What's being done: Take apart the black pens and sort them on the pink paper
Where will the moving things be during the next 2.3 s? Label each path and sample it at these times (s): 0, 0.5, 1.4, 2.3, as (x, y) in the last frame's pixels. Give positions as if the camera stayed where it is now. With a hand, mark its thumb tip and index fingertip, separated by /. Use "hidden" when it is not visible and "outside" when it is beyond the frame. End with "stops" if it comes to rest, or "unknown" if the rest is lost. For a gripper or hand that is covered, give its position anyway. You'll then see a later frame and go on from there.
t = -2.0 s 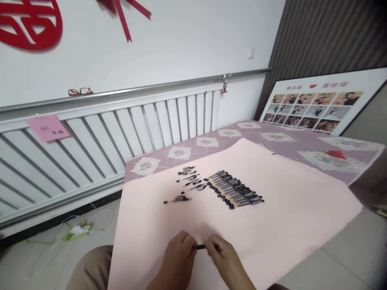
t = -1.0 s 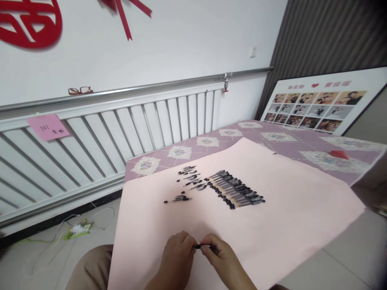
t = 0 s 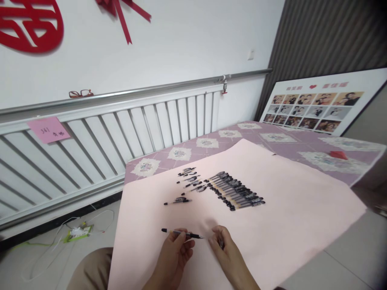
black gel pen: (182, 233) (179, 232) (185, 236) (202, 238)
clear pen cap with black clip: (220, 240) (212, 241) (205, 242) (218, 243)
right hand: (211, 235)/(211, 231) (207, 238)/(204, 226) (203, 242)/(201, 243) (210, 241)/(209, 238)

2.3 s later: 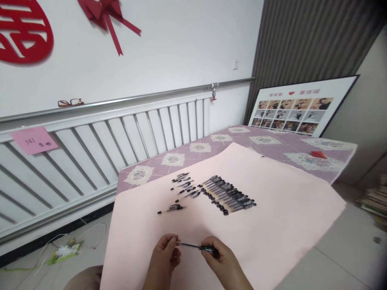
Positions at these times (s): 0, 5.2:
black gel pen: (195, 246) (240, 212)
clear pen cap with black clip: (211, 251) (249, 206)
left hand: (178, 236)/(176, 236) (186, 257)/(193, 256)
right hand: (203, 249)/(202, 246) (197, 229)/(197, 234)

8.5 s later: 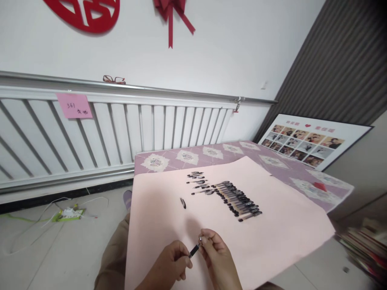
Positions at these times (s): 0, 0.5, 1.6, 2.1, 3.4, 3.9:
black gel pen: (190, 255) (182, 254) (178, 251) stops
small silver pen tip cone: (200, 240) (194, 239) (195, 244) (195, 248) stops
left hand: (186, 260)/(187, 255) (180, 259)/(181, 253) (176, 254)/(179, 253) (175, 252)/(181, 251) (176, 250)/(183, 249) (177, 250)/(183, 250)
right hand: (202, 236)/(203, 232) (195, 236)/(197, 233) (195, 243)/(195, 243) (195, 248)/(193, 248) (193, 243)/(196, 258) (195, 241)/(199, 258)

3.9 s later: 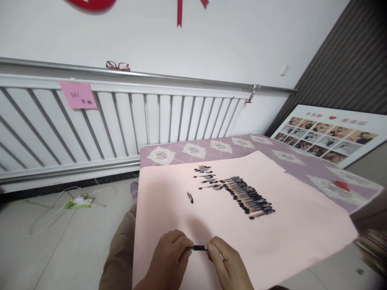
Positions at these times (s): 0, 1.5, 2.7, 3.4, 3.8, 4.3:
black gel pen: (190, 248) (190, 245) (172, 223) (168, 228) (171, 224) (177, 230)
clear pen cap with black clip: (190, 197) (190, 197) (190, 197) (189, 195) (202, 238) (201, 241)
small silver pen tip cone: (207, 248) (206, 244) (189, 229) (185, 234) (188, 229) hidden
left hand: (186, 248)/(193, 249) (186, 248)/(193, 247) (175, 219)/(173, 221) (172, 221)/(169, 225) (174, 223)/(172, 221) (185, 230)/(181, 229)
right hand: (207, 242)/(211, 259) (202, 241)/(202, 243) (199, 216)/(197, 222) (191, 197)/(189, 199) (199, 237)/(197, 232) (195, 240)/(195, 237)

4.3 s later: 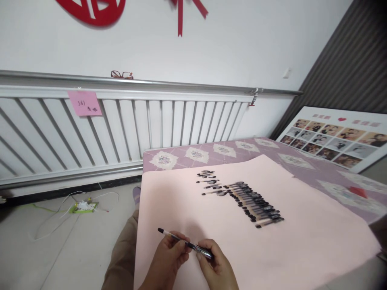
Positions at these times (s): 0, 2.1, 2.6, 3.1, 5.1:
black gel pen: (213, 193) (213, 193) (213, 193) (213, 193) (201, 199)
right hand: (198, 251)/(198, 247) (267, 209)/(259, 206) unknown

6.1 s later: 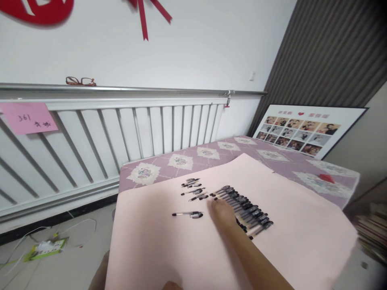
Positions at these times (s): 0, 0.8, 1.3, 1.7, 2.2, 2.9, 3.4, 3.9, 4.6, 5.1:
black gel pen: (186, 213) (186, 213) (186, 215) (189, 266) outside outside outside outside outside outside
small silver pen tip cone: hidden hidden hidden (227, 264) outside outside outside outside outside outside
left hand: (130, 265)/(138, 256) (189, 278)/(194, 271) (187, 216)/(188, 218) (186, 277)/(188, 276) outside outside outside outside outside outside
right hand: (216, 207)/(213, 207) (222, 252)/(221, 253) (232, 261)/(226, 258) (230, 265)/(224, 261) outside outside outside outside outside outside

